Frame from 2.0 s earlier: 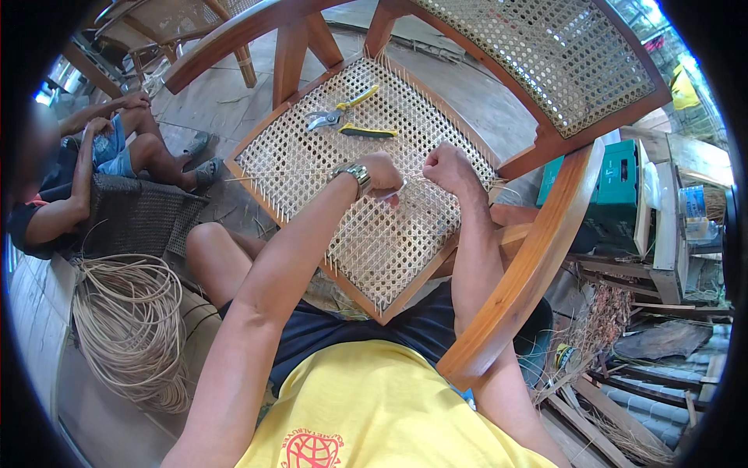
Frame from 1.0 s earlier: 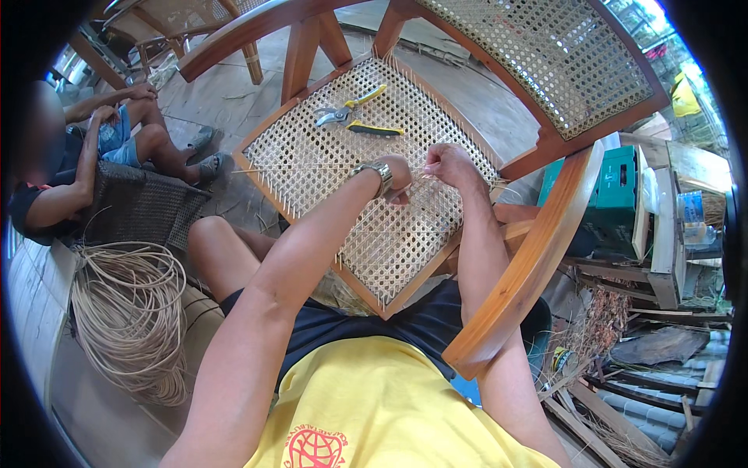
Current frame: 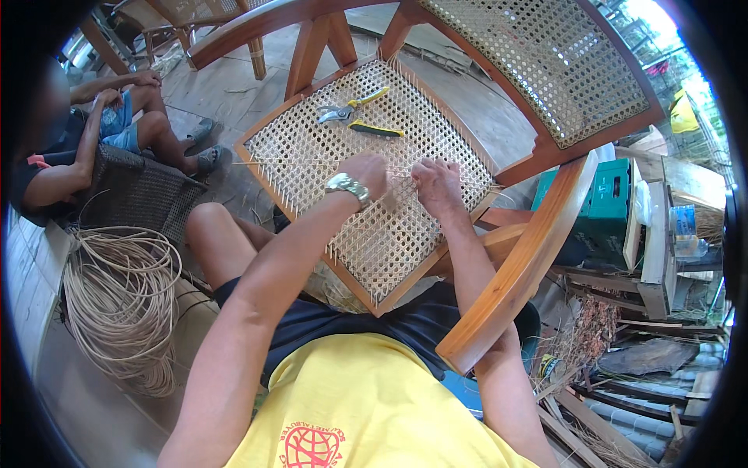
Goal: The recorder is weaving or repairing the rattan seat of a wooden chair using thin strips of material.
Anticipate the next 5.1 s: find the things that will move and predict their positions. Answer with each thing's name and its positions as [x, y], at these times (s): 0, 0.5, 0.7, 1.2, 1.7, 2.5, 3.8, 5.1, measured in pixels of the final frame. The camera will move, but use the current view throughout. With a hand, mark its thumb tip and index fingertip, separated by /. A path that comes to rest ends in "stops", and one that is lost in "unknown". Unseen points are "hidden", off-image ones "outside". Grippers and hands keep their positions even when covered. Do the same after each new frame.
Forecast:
blue sponge: hidden hidden hidden hidden hidden hidden [478, 313] [508, 341]
small metal weaving tool: [383, 177] [370, 154] hidden hidden hidden hidden [162, 188] [183, 184]
thin rattan strip: [401, 175] [405, 175] [413, 174] [383, 173] [415, 174] [348, 170] hidden [331, 168]
left hand: [388, 177]/[372, 176] [379, 163]/[361, 163] [387, 179]/[382, 176] [353, 179]/[337, 180] [405, 183]/[387, 174] [292, 172]/[278, 171] [175, 198]/[155, 203] [198, 194]/[178, 200]
right hand: [421, 178]/[416, 176] [426, 168]/[446, 168] [432, 173]/[447, 172] [418, 174]/[436, 182] [436, 179]/[431, 177] [419, 232]/[420, 220] [472, 306]/[475, 311] [504, 340]/[507, 336]

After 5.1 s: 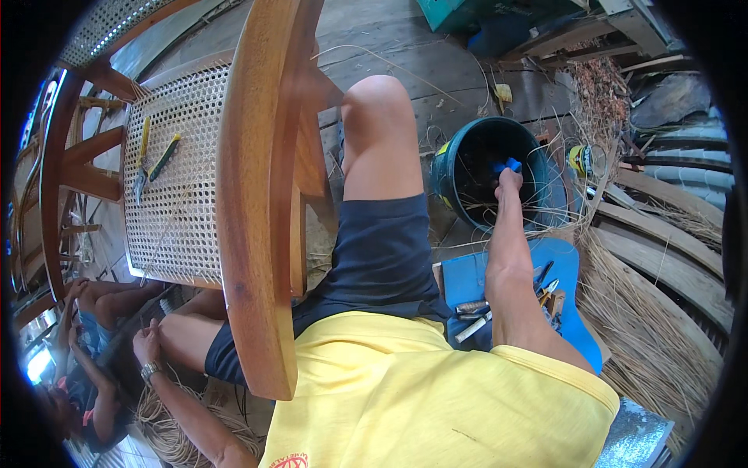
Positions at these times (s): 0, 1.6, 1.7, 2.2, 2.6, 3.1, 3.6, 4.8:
blue sponge: [507, 166] hidden hidden [535, 4] [149, 18] [260, 45] [176, 189] [545, 103]
small metal weaving tool: [143, 325] hidden hidden [236, 389] [207, 361] [173, 321] [146, 281] [137, 291]
thin rattan strip: [173, 216] [173, 216] [173, 216] [173, 216] [173, 216] [196, 191] [168, 232] [170, 221]
left hand: [153, 320]/[153, 334] [200, 370]/[190, 372] [218, 366]/[203, 366] [234, 372]/[237, 370] [160, 318]/[155, 313] [140, 263]/[148, 262] [139, 273]/[151, 268] [136, 277]/[142, 271]
right hand: [501, 169]/[503, 162] [318, 66]/[317, 48] [308, 50]/[307, 31] [562, 27]/[548, 6] [150, 39]/[172, 14] [279, 58]/[265, 34] [179, 198]/[175, 171] [540, 96]/[535, 93]

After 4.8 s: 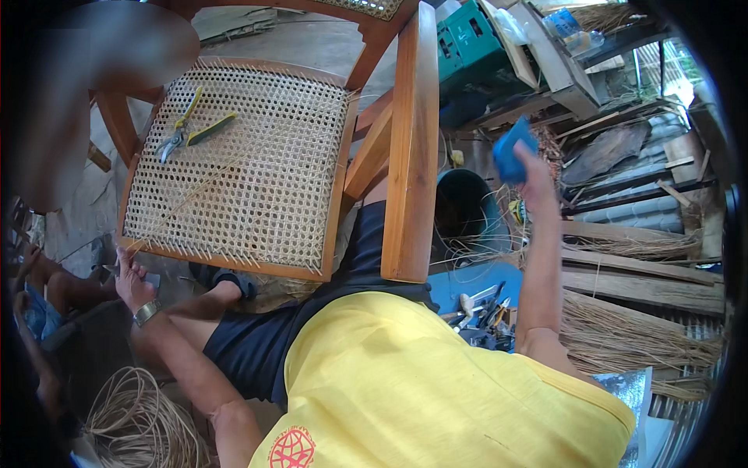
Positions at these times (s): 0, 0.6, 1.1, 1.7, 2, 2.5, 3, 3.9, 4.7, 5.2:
small metal weaving tool: [115, 270] [166, 229] [196, 192] hidden hidden hidden [223, 161] [227, 160] [245, 160] [254, 160]
thin rattan strip: [193, 195] [191, 191] [191, 191] [169, 167] [177, 157] [221, 161] [242, 146] [244, 136] [253, 146] [257, 150]
left hand: [118, 254]/[125, 250] [168, 213]/[160, 210] [189, 204]/[186, 203] [200, 247]/[203, 247] [252, 196]/[252, 192] [287, 198]/[285, 195] [238, 154]/[241, 169] [247, 141]/[252, 149] [247, 171]/[242, 181] [260, 171]/[253, 180]
right hand: [512, 146]/[506, 147] [462, 206]/[459, 210] [270, 178]/[265, 163] [207, 96]/[208, 103] [264, 22]/[262, 26] [265, 135]/[258, 137] [254, 138]/[249, 137] [248, 139]/[250, 143] [269, 130]/[266, 133] [265, 140]/[265, 142]

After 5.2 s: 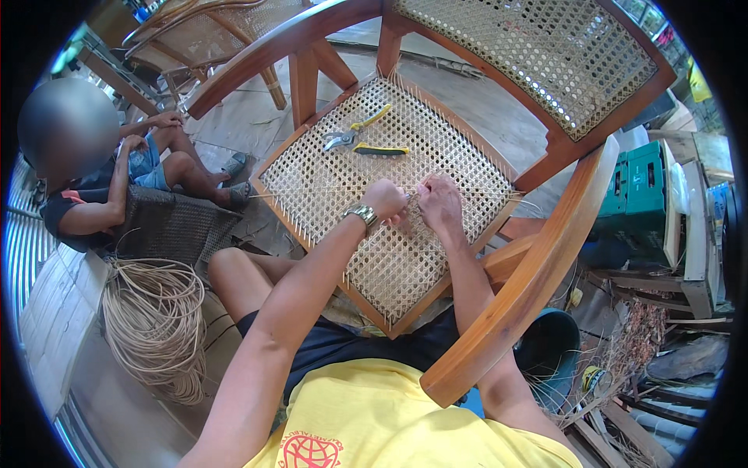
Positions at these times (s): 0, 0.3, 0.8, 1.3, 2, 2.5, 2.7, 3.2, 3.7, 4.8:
small metal weaving tool: [407, 197] [396, 192] [376, 185] [394, 201] hidden hidden hidden hidden [383, 198] hidden
thin rattan strip: [413, 193] [409, 190] [387, 182] [400, 194] [394, 190] [380, 193] [374, 194] [378, 175] [387, 190] [398, 200]
left hand: [406, 209]/[395, 212] [398, 195]/[381, 205] [383, 185]/[369, 195] [388, 200]/[381, 215] [398, 201]/[391, 205] [385, 193]/[370, 198] [345, 200]/[325, 206] [372, 175]/[352, 187] [374, 201]/[365, 217] [387, 209]/[380, 209]
right hand: [425, 186]/[424, 188] [420, 188]/[429, 190] [393, 186]/[398, 183] [413, 184]/[416, 187] [414, 196]/[417, 195] [416, 194]/[416, 191] [417, 185]/[420, 186] [384, 178]/[382, 183] [400, 185]/[401, 188] [405, 192]/[407, 191]

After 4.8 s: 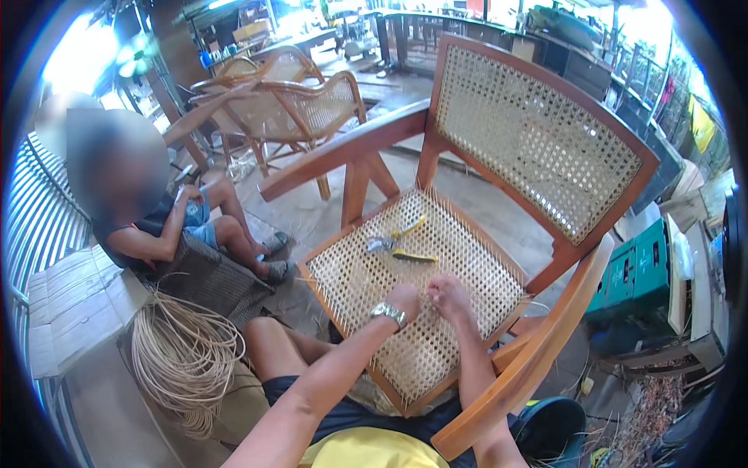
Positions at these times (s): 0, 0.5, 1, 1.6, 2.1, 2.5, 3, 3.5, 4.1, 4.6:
small metal weaving tool: hidden hidden hidden hidden [366, 279] [365, 291] [367, 292] [354, 292] [378, 275] [403, 256]
thin rattan strip: [424, 298] [419, 291] [425, 290] [413, 291] [413, 292] [417, 297] [425, 294] [411, 290] [409, 295] [439, 297]
left hand: [414, 305]/[407, 305] [420, 294]/[405, 297] [422, 296]/[413, 303] [393, 297]/[386, 298] [380, 293]/[365, 289] [371, 299]/[363, 295] [373, 299]/[364, 297] [366, 299]/[356, 301] [376, 295]/[364, 297] [416, 263]/[409, 253]
right hand: [430, 291]/[432, 290] [429, 293]/[429, 289] [432, 285]/[437, 285] [432, 295]/[431, 293] [464, 291]/[476, 283] [463, 293]/[472, 290] [471, 290]/[484, 287] [447, 305]/[458, 293] [443, 305]/[451, 291] [446, 301]/[451, 290]

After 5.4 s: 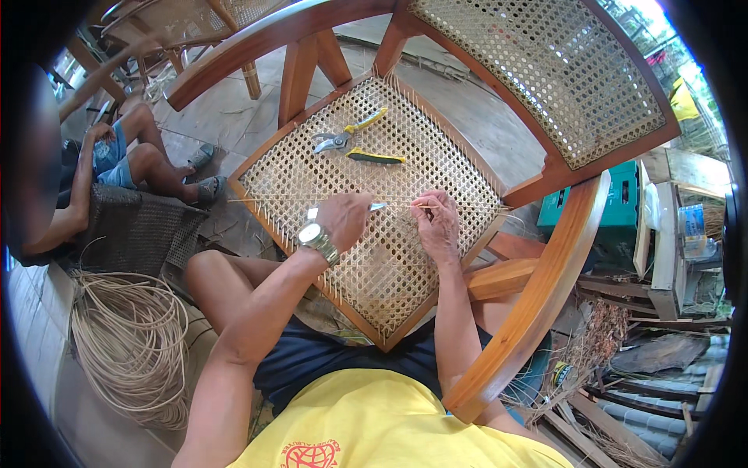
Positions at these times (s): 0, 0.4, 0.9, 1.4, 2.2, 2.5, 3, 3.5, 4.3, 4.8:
small metal weaving tool: [375, 207] [270, 202] [222, 204] hidden hidden hidden [362, 207] hidden hidden [236, 175]
thin rattan strip: [395, 206] [346, 205] [302, 196] [377, 201] [386, 201] [387, 201] [367, 198] [377, 198] [317, 193] [327, 199]
left hand: [361, 204]/[354, 212] [277, 208]/[262, 212] [233, 201]/[220, 212] [392, 224]/[387, 205] [359, 208]/[354, 208] [365, 216]/[360, 217] [361, 186]/[354, 211] [374, 203]/[354, 207] [232, 186]/[224, 198] [244, 175]/[226, 178]
right hand: [412, 208]/[416, 206] [407, 208]/[411, 203] [341, 189]/[340, 191] [442, 156]/[435, 155] [409, 191]/[409, 195] [406, 188]/[407, 190] [384, 196]/[387, 201] [388, 201]/[392, 199] [386, 202]/[387, 197] [379, 234]/[387, 203]

